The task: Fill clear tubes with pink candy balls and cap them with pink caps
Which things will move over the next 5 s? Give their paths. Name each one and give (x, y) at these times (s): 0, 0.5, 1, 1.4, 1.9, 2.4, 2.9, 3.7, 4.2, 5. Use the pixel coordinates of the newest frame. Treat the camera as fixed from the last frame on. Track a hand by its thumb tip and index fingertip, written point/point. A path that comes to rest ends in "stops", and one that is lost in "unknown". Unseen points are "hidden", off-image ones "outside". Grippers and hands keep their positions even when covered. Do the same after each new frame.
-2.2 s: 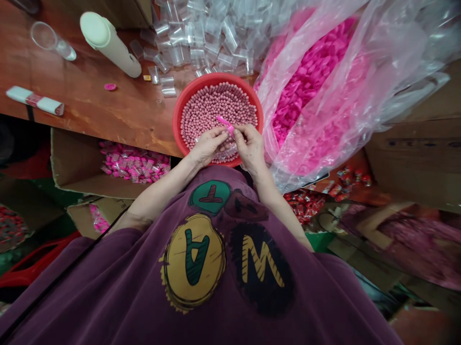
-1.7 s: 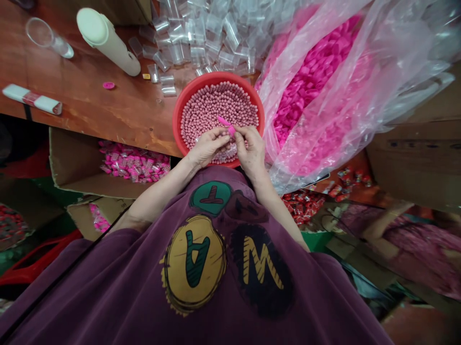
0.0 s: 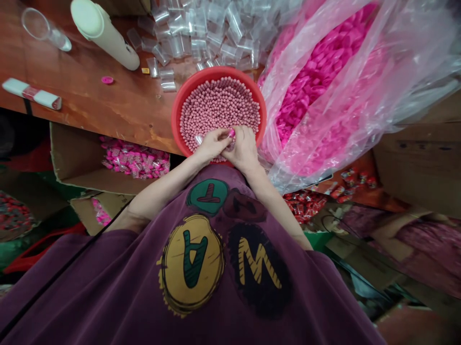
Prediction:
clear plastic tube: (229, 142) (216, 148) hidden hidden hidden hidden hidden hidden hidden hidden
pink flip cap: (232, 133) (220, 140) hidden hidden hidden hidden hidden hidden hidden hidden
clear plastic tube: hidden hidden (200, 143) (206, 139) (215, 133) (225, 126) (231, 136) (229, 138) (231, 139) (229, 145)
pink flip cap: hidden hidden hidden hidden hidden hidden (252, 111) (235, 124) (236, 125) (232, 130)
left hand: (235, 139)/(235, 134) (226, 140)/(223, 144) unknown
right hand: (223, 146)/(227, 129) (212, 153)/(218, 140) (260, 132)/(255, 131) (229, 148)/(227, 144) (285, 124)/(287, 117) (289, 114)/(286, 117) (257, 115)/(251, 110) (244, 130)/(239, 127) (242, 130)/(238, 126) (240, 141)/(231, 136)

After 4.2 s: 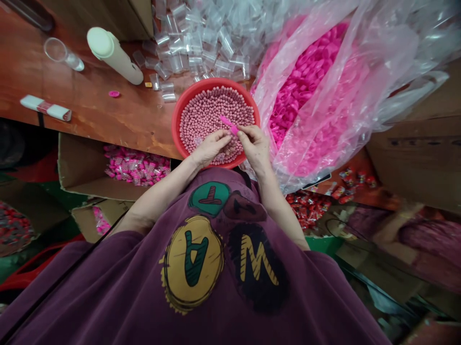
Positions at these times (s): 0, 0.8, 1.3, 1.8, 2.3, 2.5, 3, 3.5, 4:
clear plastic tube: (227, 141) (226, 146) (226, 148) (234, 146) (231, 150) (227, 148) (142, 157) hidden hidden
pink flip cap: (230, 127) (228, 132) (231, 136) (236, 136) (234, 140) (229, 138) (143, 150) hidden hidden
left hand: (235, 134)/(232, 137) (234, 137)/(231, 141) (234, 138)/(228, 145) (238, 142)/(235, 142) (235, 139)/(239, 143) (230, 139)/(235, 143) (179, 142)/(184, 144) (215, 140)/(219, 139) (220, 140)/(225, 143)
right hand: (236, 130)/(233, 128) (236, 141)/(227, 137) (232, 139)/(228, 127) (224, 155)/(232, 127) (224, 154)/(228, 131) (220, 152)/(225, 137) (224, 144)/(221, 135) (221, 138)/(221, 130) (276, 131)/(273, 130)

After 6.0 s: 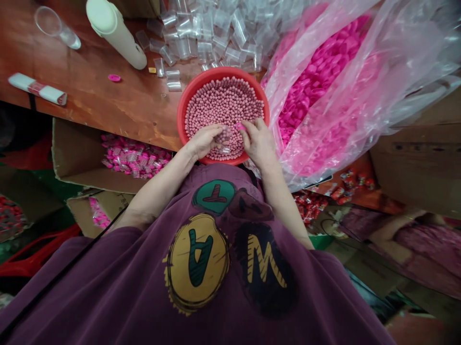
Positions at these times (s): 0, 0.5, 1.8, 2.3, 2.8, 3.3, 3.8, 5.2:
clear plastic tube: (225, 136) (229, 138) (231, 144) (174, 133) hidden hidden hidden hidden
pink flip cap: (240, 127) (233, 128) (233, 133) (175, 124) hidden hidden hidden hidden
clear plastic tube: hidden hidden hidden (223, 148) (210, 132) (227, 128) hidden (232, 120)
left hand: (224, 128)/(229, 130) (232, 133)/(234, 132) (237, 130)/(235, 137) (178, 124)/(176, 125) (201, 135)/(202, 123) (219, 130)/(223, 127) (224, 125)/(225, 124) (245, 124)/(235, 116)
right hand: (237, 128)/(236, 123) (238, 128)/(232, 125) (223, 148)/(228, 129) (220, 145)/(221, 133) (210, 138)/(208, 125) (225, 132)/(231, 121) (287, 132)/(284, 131) (255, 115)/(251, 103)

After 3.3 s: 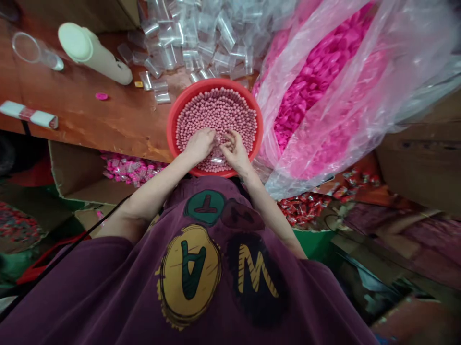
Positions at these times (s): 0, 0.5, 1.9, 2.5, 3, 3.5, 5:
clear plastic tube: (220, 139) hidden (221, 136) (214, 143) (220, 146) (219, 148) (226, 158)
pink flip cap: hidden hidden (240, 134) (227, 149) (230, 136) (221, 141) (229, 147)
left hand: (211, 142)/(215, 137) (216, 134)/(218, 132) (234, 141)/(224, 130) (230, 151)/(219, 138) (220, 134)/(224, 140) (221, 141)/(224, 140) (230, 150)/(227, 152)
right hand: (217, 144)/(223, 130) (283, 137)/(280, 134) (244, 132)/(240, 116) (223, 151)/(226, 149) (233, 143)/(229, 131) (223, 146)/(219, 138) (218, 158)/(224, 138)

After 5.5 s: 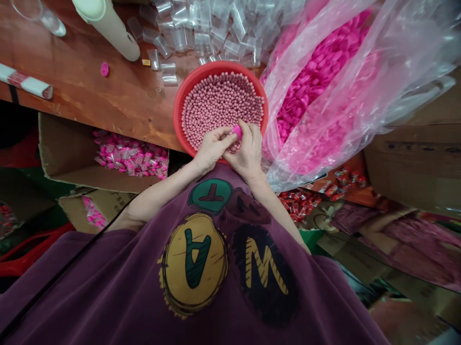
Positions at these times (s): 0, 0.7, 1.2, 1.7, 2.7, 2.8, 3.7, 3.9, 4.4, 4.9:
clear plastic tube: (233, 143) (227, 143) (222, 149) hidden hidden hidden hidden hidden hidden hidden
pink flip cap: (237, 131) (230, 133) (223, 141) hidden hidden hidden hidden hidden hidden hidden
clear plastic tube: hidden hidden hidden (220, 144) (229, 131) (232, 131) (229, 123) (228, 122) (231, 123) (231, 128)
left hand: (238, 134)/(238, 132) (228, 148)/(238, 138) (228, 139)/(227, 143) unknown
right hand: (224, 144)/(234, 119) (222, 149)/(228, 128) (213, 152)/(218, 140) (223, 147)/(222, 136) (229, 132)/(228, 133) (231, 132)/(230, 130) (280, 131)/(277, 126) (280, 128)/(279, 124) (294, 118)/(294, 120) (266, 115)/(262, 111)

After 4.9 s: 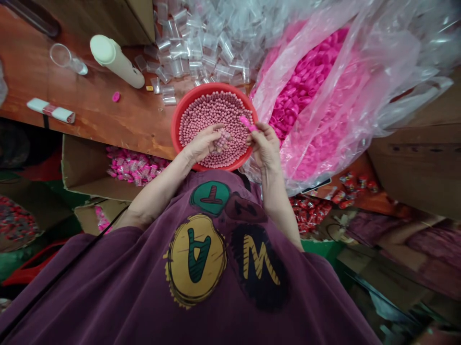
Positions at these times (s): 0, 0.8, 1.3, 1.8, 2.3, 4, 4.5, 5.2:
pink flip cap: (248, 124) (234, 137) (231, 135) (226, 140) (229, 135) hidden hidden hidden
left hand: (225, 132)/(226, 126) (224, 134)/(224, 132) (223, 137)/(225, 136) (220, 141)/(222, 140) (233, 140)/(229, 136) unknown
right hand: (253, 126)/(251, 123) (231, 140)/(229, 132) (228, 139)/(228, 126) (228, 143)/(225, 136) (229, 136)/(226, 133) (203, 164)/(203, 146) (212, 152)/(213, 148) (271, 131)/(270, 129)

